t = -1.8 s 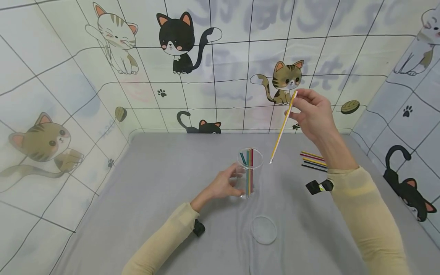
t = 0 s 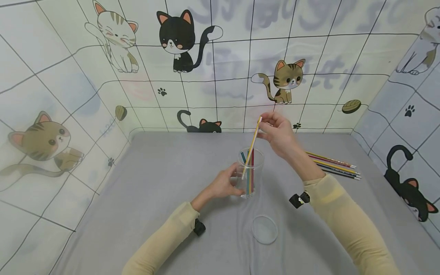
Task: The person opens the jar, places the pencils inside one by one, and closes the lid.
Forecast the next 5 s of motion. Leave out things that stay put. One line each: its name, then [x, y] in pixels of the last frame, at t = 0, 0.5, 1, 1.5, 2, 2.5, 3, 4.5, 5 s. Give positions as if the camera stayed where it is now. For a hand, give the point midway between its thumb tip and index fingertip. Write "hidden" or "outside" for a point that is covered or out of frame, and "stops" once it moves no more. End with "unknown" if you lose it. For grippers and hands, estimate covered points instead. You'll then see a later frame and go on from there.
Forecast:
yellow pencil: [252, 147] [251, 153] [251, 158] [252, 162] [251, 161] [252, 167] stops
right hand: [262, 121] [260, 127] [258, 132] [257, 135] [258, 134] [256, 139] [261, 135] [298, 143] [306, 147]

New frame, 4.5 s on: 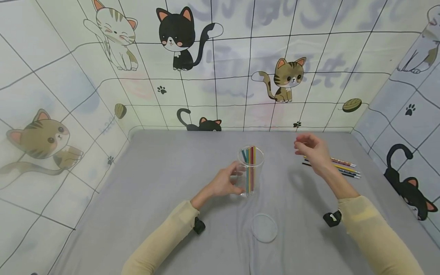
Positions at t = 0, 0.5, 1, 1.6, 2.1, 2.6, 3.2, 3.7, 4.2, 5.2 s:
black pencil: [346, 174] [346, 174] [346, 174] [346, 174] [346, 174] [346, 174] [346, 174] [329, 170] [331, 173] [318, 167]
right hand: [298, 142] [307, 146] [312, 148] [314, 152] [314, 154] [312, 157] [311, 160] [309, 162] [308, 165] [306, 145]

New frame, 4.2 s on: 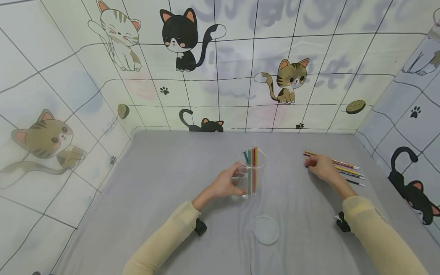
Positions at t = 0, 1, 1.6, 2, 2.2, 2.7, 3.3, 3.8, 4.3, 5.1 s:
black pencil: [335, 176] [322, 169] [317, 164] [310, 162] [306, 158] [298, 154] [289, 141] [283, 130] [272, 126] [259, 133]
right hand: [311, 166] [309, 146] [308, 140] [305, 132] [304, 128] [301, 121] [299, 106] [296, 96] [290, 94] [275, 104]

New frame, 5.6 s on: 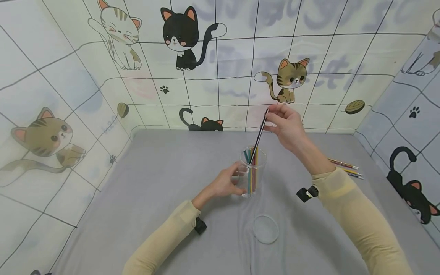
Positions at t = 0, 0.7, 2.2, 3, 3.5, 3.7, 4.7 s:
black pencil: [258, 140] [253, 150] [253, 166] [252, 169] [249, 169] [246, 164] [247, 169]
right hand: [269, 111] [264, 122] [259, 140] [258, 143] [258, 147] [257, 145] [285, 136]

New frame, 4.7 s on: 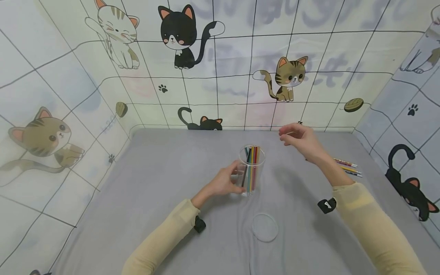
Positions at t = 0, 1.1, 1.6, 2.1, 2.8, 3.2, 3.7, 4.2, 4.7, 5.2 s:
dark blue striped pencil: [351, 173] [351, 173] [351, 173] [351, 173] [351, 173] [351, 173] [331, 165] [331, 156] [311, 148] [303, 141]
right hand: [283, 134] [308, 143] [315, 148] [316, 152] [316, 156] [314, 159] [313, 161] [320, 145] [317, 126] [312, 117]

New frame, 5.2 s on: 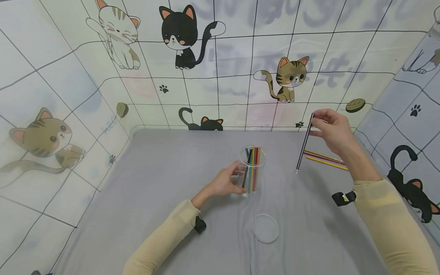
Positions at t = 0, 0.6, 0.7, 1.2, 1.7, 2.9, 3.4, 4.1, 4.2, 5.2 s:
dark blue striped pencil: [305, 143] [297, 134] [296, 133] [289, 124] [276, 124] [253, 142] [251, 154] [250, 167] stops
right hand: [314, 118] [311, 105] [310, 103] [306, 93] [295, 94] [265, 118] [262, 129] [272, 128] [276, 127] [304, 136]

